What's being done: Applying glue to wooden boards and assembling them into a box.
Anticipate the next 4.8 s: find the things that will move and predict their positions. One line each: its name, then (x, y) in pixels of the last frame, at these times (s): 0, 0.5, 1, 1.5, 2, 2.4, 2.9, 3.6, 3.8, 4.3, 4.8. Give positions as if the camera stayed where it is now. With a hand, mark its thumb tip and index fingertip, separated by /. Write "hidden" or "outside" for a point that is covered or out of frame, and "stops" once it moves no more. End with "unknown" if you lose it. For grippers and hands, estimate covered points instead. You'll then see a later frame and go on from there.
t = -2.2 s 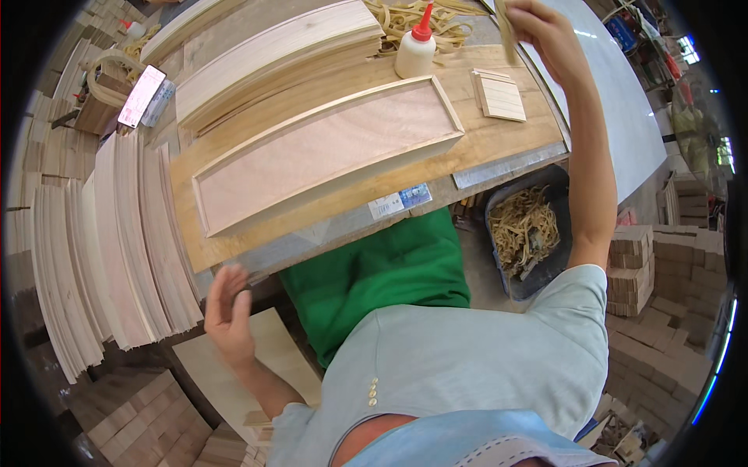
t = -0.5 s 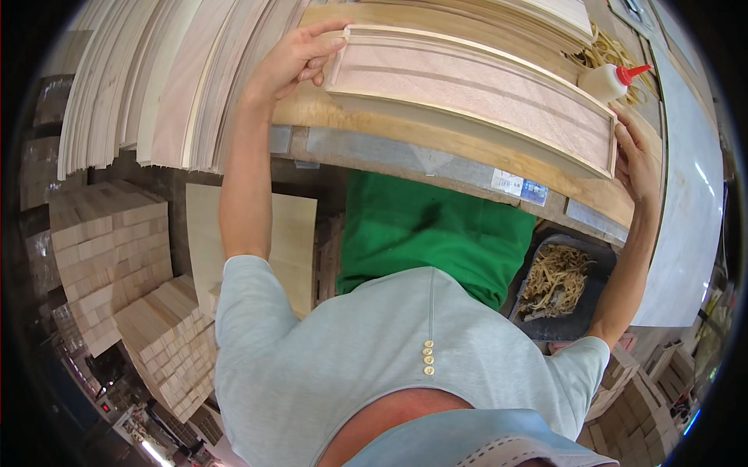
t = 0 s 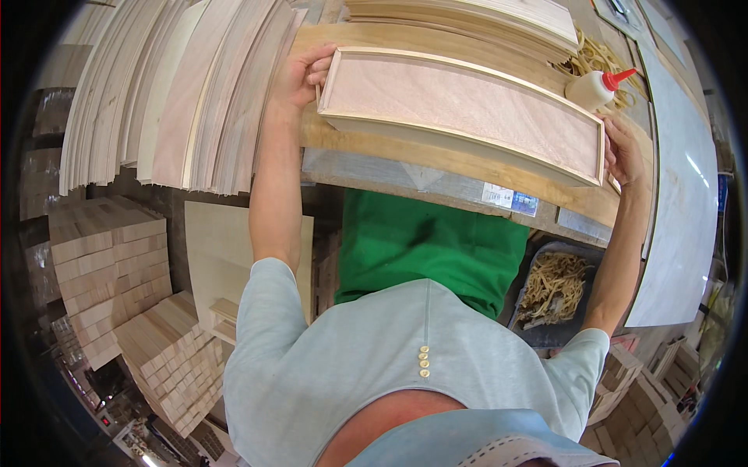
long wooden box: (465, 112) (463, 108) (466, 110) (466, 110) (462, 131) (469, 115) (473, 130) (471, 122) stops
tan rubber band: hidden hidden hidden hidden hidden hidden hidden hidden (620, 62) (626, 127) (482, 169)
left hand: (324, 46)/(330, 55) (338, 43)/(339, 51) (321, 100)/(327, 72) (320, 101)/(322, 72) (304, 102)/(311, 80) (320, 108)/(312, 39) (351, 158)/(333, 60) (302, 163)/(274, 99) (294, 156)/(269, 103) (477, 189)/(486, 135) (388, 161)/(395, 139)
right hand: (603, 117)/(589, 116) (605, 118)/(591, 111) (606, 119)/(592, 112) (601, 123)/(588, 115) (610, 165)/(581, 158) (598, 198)/(610, 116) (611, 115)/(615, 100) (595, 77)/(597, 73) (623, 75)/(623, 74) (635, 170)/(624, 166) (564, 220)/(559, 207)

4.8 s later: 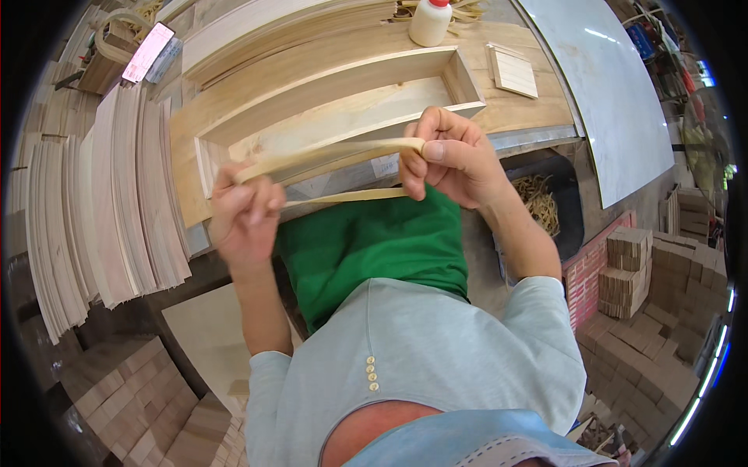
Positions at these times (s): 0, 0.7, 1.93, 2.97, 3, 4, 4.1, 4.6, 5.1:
tan rubber band: (339, 154) (318, 102) (339, 147) (339, 150) (339, 150) (335, 151) (336, 150) (346, 151) (355, 152)
left hand: (246, 198)/(241, 178) (199, 160)/(203, 137) (192, 137)/(205, 134) (232, 206)/(192, 140) (239, 202)/(199, 131) (239, 185)/(230, 109) (244, 184)/(231, 108) (212, 177)/(197, 144) (243, 157)/(215, 135)
right hand: (428, 151)/(417, 142) (492, 68)/(478, 50) (470, 45)/(455, 45) (463, 91)/(454, 31) (457, 103)/(443, 35) (445, 113)/(409, 42) (446, 114)/(411, 43) (483, 48)/(468, 41) (457, 48)/(448, 48)

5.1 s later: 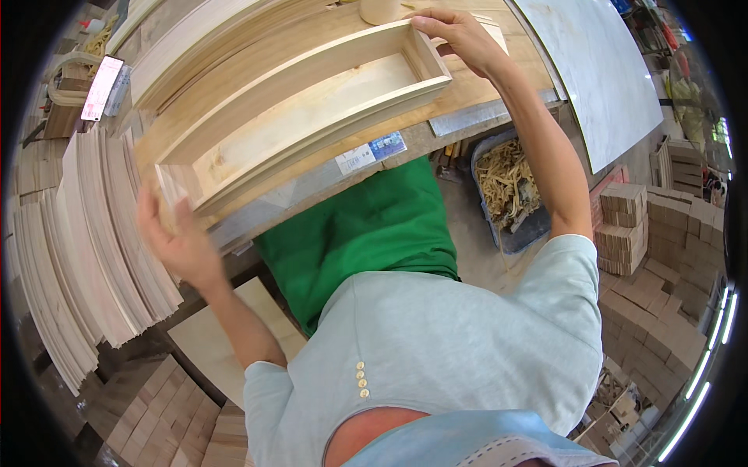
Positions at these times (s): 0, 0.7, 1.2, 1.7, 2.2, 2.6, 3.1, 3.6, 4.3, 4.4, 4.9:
long wooden box: (304, 117) (286, 111) (286, 110) (295, 146) (262, 418) (300, 433) (293, 418) stops
tan rubber band: (321, 148) (295, 140) (296, 144) hidden hidden hidden hidden hidden hidden hidden hidden
left hand: (202, 182)/(171, 164) (443, 72)/(430, 73) (453, 84)/(431, 74) (380, 232)/(346, 200) (286, 388)/(285, 386) (319, 430)/(318, 429) (310, 415)/(310, 415) (304, 419)/(304, 430) (374, 359)/(373, 357) (373, 372)/(370, 374) (348, 369)/(345, 372)
right hand: (415, 22)/(407, 23) (408, 16)/(400, 16) (406, 17)/(395, 7) (339, 76)/(323, 74) (279, 379)/(262, 388) (279, 319)/(268, 316) (288, 307)/(278, 305) (279, 308)/(267, 305) (310, 156)/(298, 152) (294, 166)/(285, 161) (282, 185)/(276, 178)

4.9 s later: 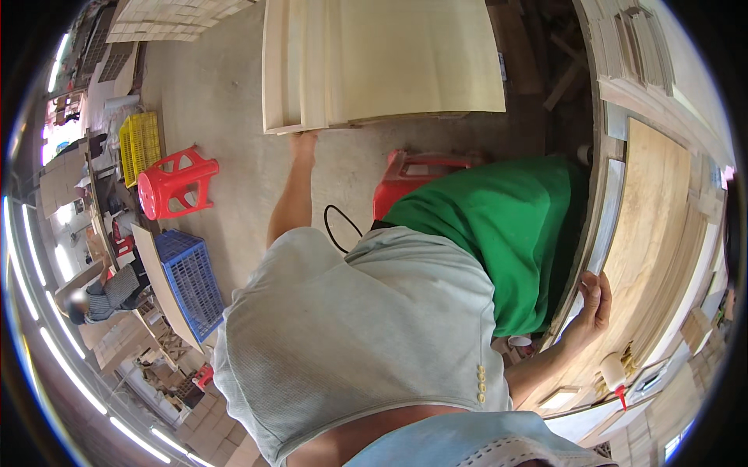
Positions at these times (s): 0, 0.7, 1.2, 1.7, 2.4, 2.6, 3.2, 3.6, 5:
long wooden box: (292, 61) (302, 70) (306, 65) (312, 61) (651, 238) stops
pale wooden board: hidden hidden hidden hidden hidden hidden (681, 282) (675, 284) (629, 272)
pinkish wooden board with a knot: hidden hidden hidden hidden hidden hidden hidden (666, 281) (595, 269)
left hand: (318, 128)/(312, 121) (279, 83)/(279, 85) (288, 89)/(281, 89) (285, 86)/(281, 86) (278, 86)/(274, 84) (315, 65)/(309, 54) (699, 232)/(709, 201) (701, 232)/(712, 197) (602, 205)/(650, 200)
right hand: (599, 287)/(601, 273) (593, 279)/(595, 265) (591, 281)/(593, 267) (590, 278)/(590, 265) (587, 283)/(588, 270) (622, 327)/(626, 318) (647, 347)/(643, 349) (638, 355)/(636, 361) (573, 358)/(589, 372)

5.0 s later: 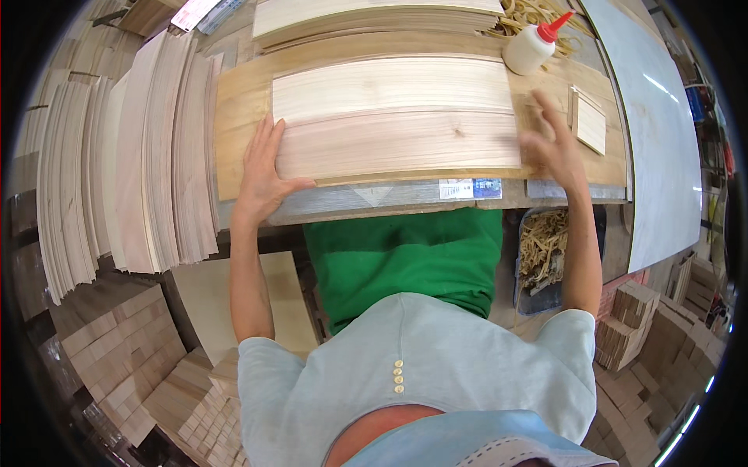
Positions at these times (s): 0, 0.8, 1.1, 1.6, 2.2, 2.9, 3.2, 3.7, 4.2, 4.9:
pale wooden board: (393, 84) (393, 84) (393, 84) (400, 90) (399, 94) (400, 84) (402, 94) (402, 96) (399, 85) (390, 86)
white glue bottle with red nozzle: (529, 49) (516, 73) (432, 142) (542, 136) (521, 133) (524, 134) (529, 139) (530, 138) (530, 137) (532, 106)
left hand: (312, 185)/(281, 121) (369, 171)/(346, 122) (433, 160)/(421, 119) (404, 97)/(395, 60) (384, 96)/(370, 59) (377, 91)/(393, 58) (369, 100)/(392, 83) (366, 108)/(403, 92) (380, 74)/(391, 56) (379, 157)/(378, 97)
right hand: (522, 134)/(541, 90) (513, 101)/(519, 69) (470, 169)/(467, 116) (577, 152)/(548, 122) (547, 148)/(531, 128) (549, 145)/(529, 120) (560, 148)/(533, 119) (564, 148)/(537, 116) (563, 146)/(535, 117) (552, 114)/(536, 90)

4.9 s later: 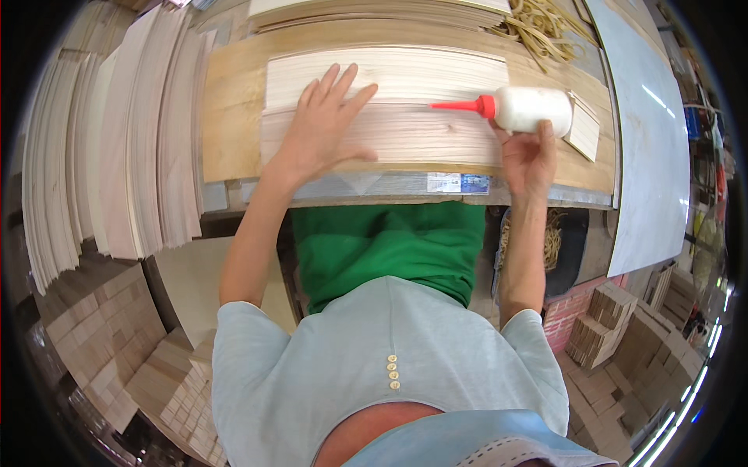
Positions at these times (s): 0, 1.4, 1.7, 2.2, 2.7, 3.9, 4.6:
white glue bottle with red nozzle: (528, 111) (315, 13) (353, 9) (438, 12) (499, 31) (572, 70) (506, 87)
left hand: (368, 147)/(372, 86) (364, 177)/(365, 105) (364, 178)/(365, 107) (359, 177)/(362, 107) (352, 179)/(360, 109) (345, 188)/(353, 118) (290, 175)/(270, 108)
right hand: (547, 120)/(534, 94) (310, 23)/outside (343, 22)/outside (437, 24)/outside (496, 40)/(511, 16) (580, 78)/(586, 61) (516, 94)/(518, 70)

